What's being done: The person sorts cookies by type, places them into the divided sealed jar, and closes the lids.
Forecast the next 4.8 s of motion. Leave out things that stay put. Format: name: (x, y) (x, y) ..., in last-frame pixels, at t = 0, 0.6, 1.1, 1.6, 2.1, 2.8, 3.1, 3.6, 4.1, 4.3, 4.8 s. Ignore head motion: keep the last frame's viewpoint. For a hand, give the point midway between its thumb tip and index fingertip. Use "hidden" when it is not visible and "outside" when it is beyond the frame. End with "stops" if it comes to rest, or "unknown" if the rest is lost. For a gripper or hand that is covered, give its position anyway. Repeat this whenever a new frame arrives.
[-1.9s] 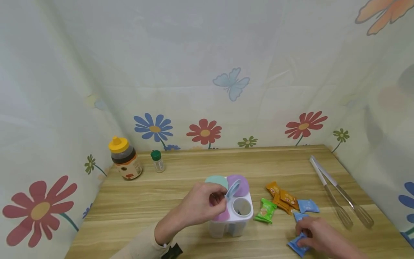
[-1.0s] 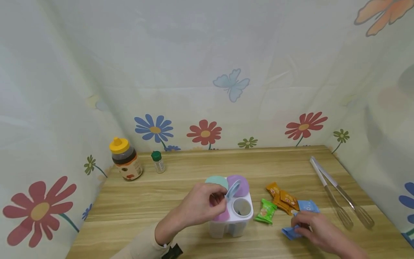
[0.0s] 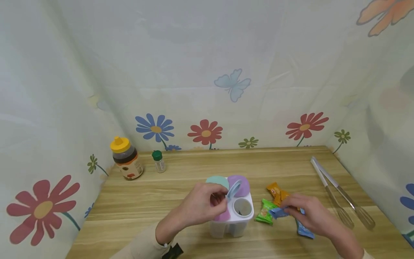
blue wrapped cookie: (278, 213) (274, 206) (270, 200) (264, 197) (256, 198) (246, 200) (243, 203) (242, 207) (241, 209) stops
right hand: (277, 208) (273, 202) (269, 196) (264, 193) (258, 194) (247, 195) (243, 197) (237, 202) (233, 206) (236, 208) (239, 207)

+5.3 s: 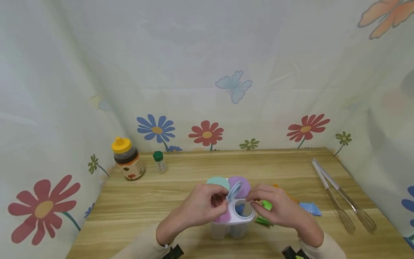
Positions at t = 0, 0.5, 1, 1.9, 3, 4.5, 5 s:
right hand: (244, 202) (248, 200) (257, 198) (272, 194) (287, 196) (290, 213) (289, 219)

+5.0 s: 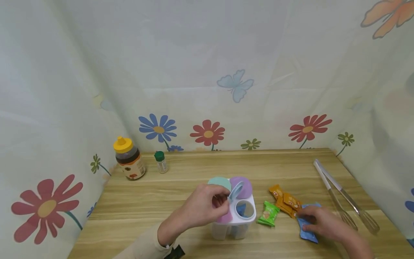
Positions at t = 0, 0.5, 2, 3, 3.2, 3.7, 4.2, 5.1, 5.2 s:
blue wrapped cookie: (307, 230) (307, 234) (297, 222) (280, 209) (276, 205) (269, 199) (265, 196) (246, 205) (245, 206)
right hand: (291, 220) (292, 223) (291, 216) (277, 204) (274, 201) (268, 194) (265, 191) (248, 197) (246, 198)

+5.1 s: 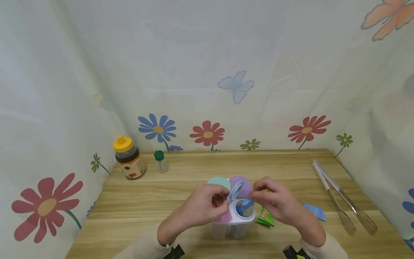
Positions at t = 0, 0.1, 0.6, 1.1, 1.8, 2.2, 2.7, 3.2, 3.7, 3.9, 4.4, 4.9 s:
blue wrapped cookie: (246, 205) (245, 206) (242, 210) stops
right hand: (247, 197) (245, 198) (238, 207) (238, 212) (246, 201) (250, 199) (259, 195) (266, 192) (274, 190) (277, 190) (287, 191) (291, 191)

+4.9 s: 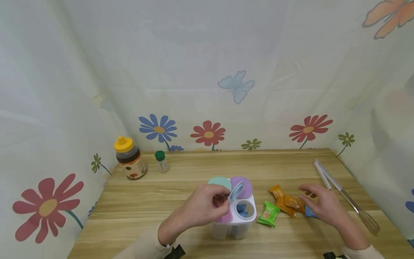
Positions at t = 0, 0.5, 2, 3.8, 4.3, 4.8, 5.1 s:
blue wrapped cookie: (310, 212) (310, 212) (312, 210) (314, 207) (311, 202) (308, 197) (305, 196)
right hand: (292, 191) (297, 193) (303, 204) (304, 204) (305, 199) (303, 195) (301, 193)

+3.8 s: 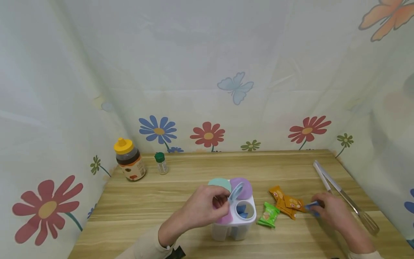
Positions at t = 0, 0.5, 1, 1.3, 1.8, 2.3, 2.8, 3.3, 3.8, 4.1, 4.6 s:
blue wrapped cookie: (313, 206) (310, 202) (307, 197) (304, 195) (297, 192) (289, 190) (282, 191) (275, 192) (268, 194) (263, 194) (252, 198)
right hand: (304, 204) (304, 200) (302, 195) (301, 194) (294, 190) (287, 189) (280, 190) (274, 191) (268, 193) (264, 193) (254, 194)

